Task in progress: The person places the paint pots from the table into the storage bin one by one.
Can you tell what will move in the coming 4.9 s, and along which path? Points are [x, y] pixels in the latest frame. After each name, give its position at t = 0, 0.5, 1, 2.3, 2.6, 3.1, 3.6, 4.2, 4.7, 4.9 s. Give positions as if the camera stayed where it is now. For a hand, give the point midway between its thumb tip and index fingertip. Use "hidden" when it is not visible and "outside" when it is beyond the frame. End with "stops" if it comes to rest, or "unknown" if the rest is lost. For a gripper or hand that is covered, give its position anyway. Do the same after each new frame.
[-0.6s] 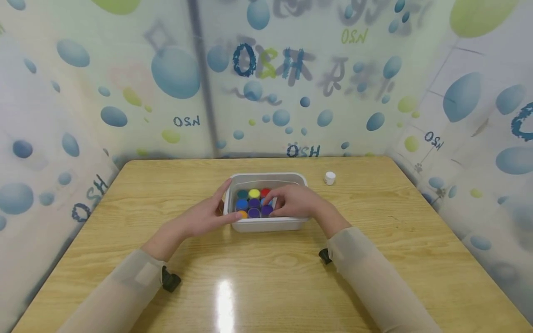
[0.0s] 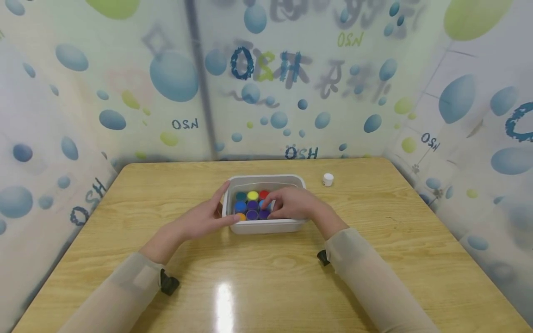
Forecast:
white paint pot: [328, 179] [328, 179] [328, 179] [328, 179] [328, 179] [328, 179] [327, 179] [324, 185] [320, 174] [312, 171]
right hand: [262, 215] [262, 215] [262, 204] [325, 194] [330, 187] [327, 178] [323, 177] [321, 184] [317, 174] [309, 171]

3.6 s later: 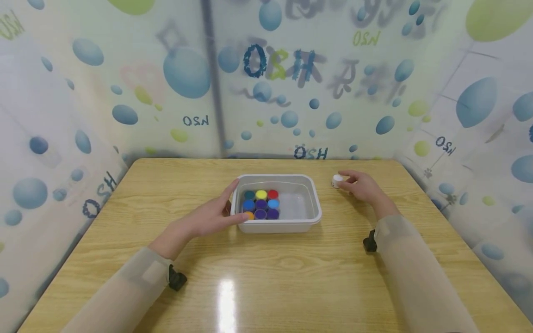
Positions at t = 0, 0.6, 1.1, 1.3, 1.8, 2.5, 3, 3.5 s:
white paint pot: [337, 180] [335, 186] [332, 175] [324, 172] [296, 181] [286, 192] [285, 196] [286, 197]
right hand: [333, 178] [331, 185] [327, 175] [320, 172] [292, 181] [281, 192] [280, 196] [279, 196]

